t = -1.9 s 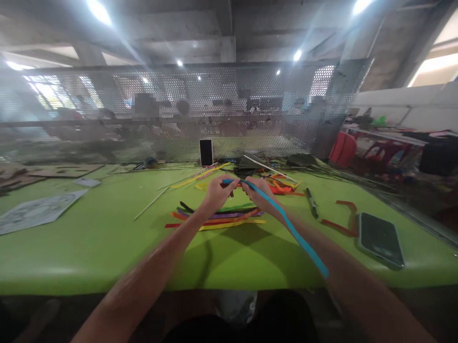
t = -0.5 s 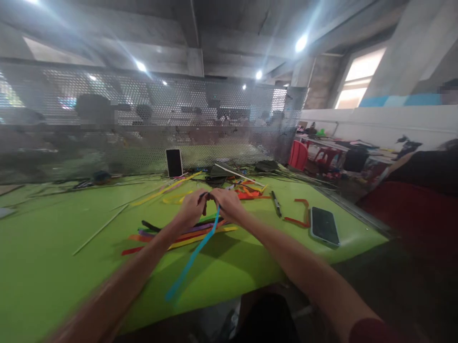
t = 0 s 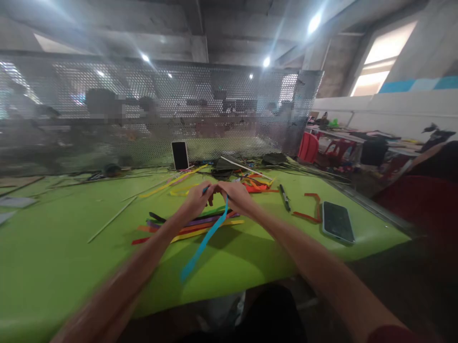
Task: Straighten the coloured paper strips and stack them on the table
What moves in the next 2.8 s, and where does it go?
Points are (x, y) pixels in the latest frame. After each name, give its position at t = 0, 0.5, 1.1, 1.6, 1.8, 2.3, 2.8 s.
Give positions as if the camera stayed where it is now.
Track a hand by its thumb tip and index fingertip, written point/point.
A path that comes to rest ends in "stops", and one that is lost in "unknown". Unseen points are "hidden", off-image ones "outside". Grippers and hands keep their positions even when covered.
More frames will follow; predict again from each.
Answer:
blue paper strip: (219, 222) (234, 222) (263, 202) (253, 183) (246, 179) (218, 171) (208, 172)
left hand: (217, 184)/(213, 195) (213, 182)/(209, 202) (218, 184)/(213, 192) (213, 179)/(209, 201) (211, 178)/(208, 200) (196, 166)/(193, 192) (188, 164)/(184, 190)
right hand: (220, 189)/(217, 193) (214, 190)/(211, 195) (215, 182)/(223, 196) (215, 180)/(223, 199) (217, 175)/(225, 197) (235, 160)/(236, 178) (234, 163)/(233, 178)

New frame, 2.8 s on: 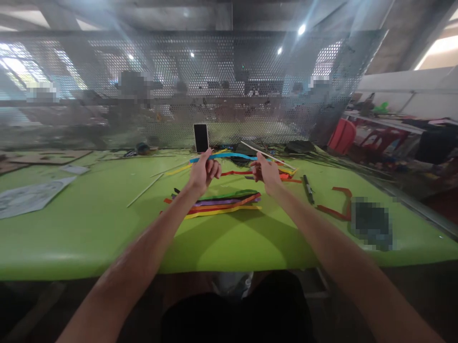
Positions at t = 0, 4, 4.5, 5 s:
blue paper strip: (230, 155) (199, 162) (200, 162) (203, 165)
left hand: (211, 146)/(207, 172) (175, 161)/(172, 168) (176, 159)/(173, 168) (181, 167)/(180, 169)

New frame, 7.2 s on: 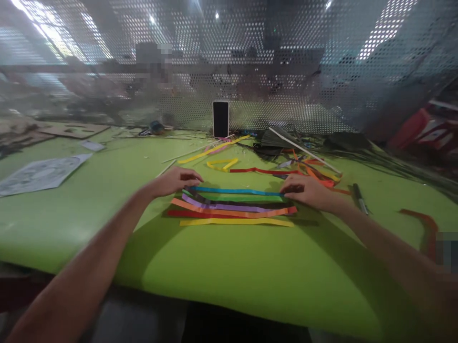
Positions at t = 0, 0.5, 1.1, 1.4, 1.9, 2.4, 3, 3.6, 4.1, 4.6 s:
bunch of red, orange, yellow and black paper strips: (301, 170) (301, 170) (301, 170) (301, 170) (301, 170) (301, 170) (294, 173) (303, 172) (422, 104) (320, 166)
left hand: (200, 182)/(202, 183) (200, 184)/(202, 184) (197, 170)/(198, 169) (196, 169)/(196, 170) (195, 167)/(196, 169) (195, 169)/(196, 171) (195, 171)/(196, 172) (195, 171)/(196, 172) (195, 169)/(196, 170) (203, 159)/(201, 146)
right hand: (283, 195)/(282, 195) (285, 196)/(284, 196) (299, 175)/(293, 174) (306, 170)/(301, 169) (303, 172)/(295, 170) unknown

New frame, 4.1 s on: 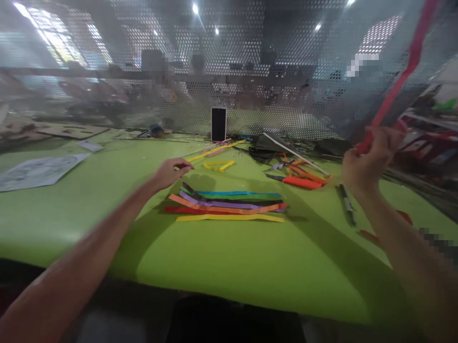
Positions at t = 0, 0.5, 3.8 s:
bunch of yellow and pink paper strips: (215, 151) (215, 151) (147, 117)
bunch of red, orange, yellow and black paper strips: (383, 112) (308, 166) (350, 151)
left hand: (192, 168)/(193, 170) (200, 161)/(198, 149) (155, 116)/(152, 123)
right hand: (353, 149)/(357, 125) (302, 171)/(301, 165) (323, 154)/(322, 165)

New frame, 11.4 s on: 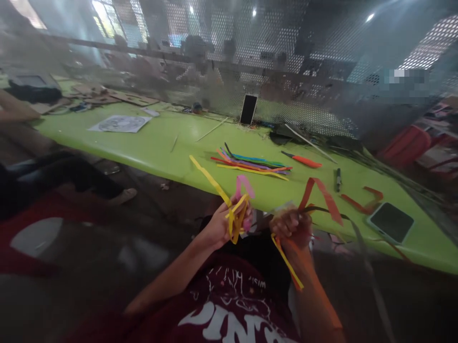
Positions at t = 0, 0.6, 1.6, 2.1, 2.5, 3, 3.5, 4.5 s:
bunch of yellow and pink paper strips: (236, 208) (227, 214) (228, 223) (221, 227) (217, 222) (218, 208) (214, 218) (224, 215)
bunch of red, orange, yellow and black paper strips: (298, 219) (282, 222) (267, 226) (256, 249) (249, 255) (244, 254) (246, 267) (247, 246)
left hand: (247, 201)/(245, 207) (240, 208)/(234, 215) (245, 222)/(234, 230) (244, 231)/(230, 227) (234, 214)/(227, 224) (243, 225)/(230, 218) (237, 218)/(226, 220) (244, 228)/(234, 219)
right hand: (298, 213)/(296, 225) (282, 213)/(280, 224) (266, 213)/(261, 221) (249, 233)/(249, 254) (253, 229)/(245, 254) (234, 240)/(233, 261) (233, 260)/(239, 279) (235, 229)/(242, 240)

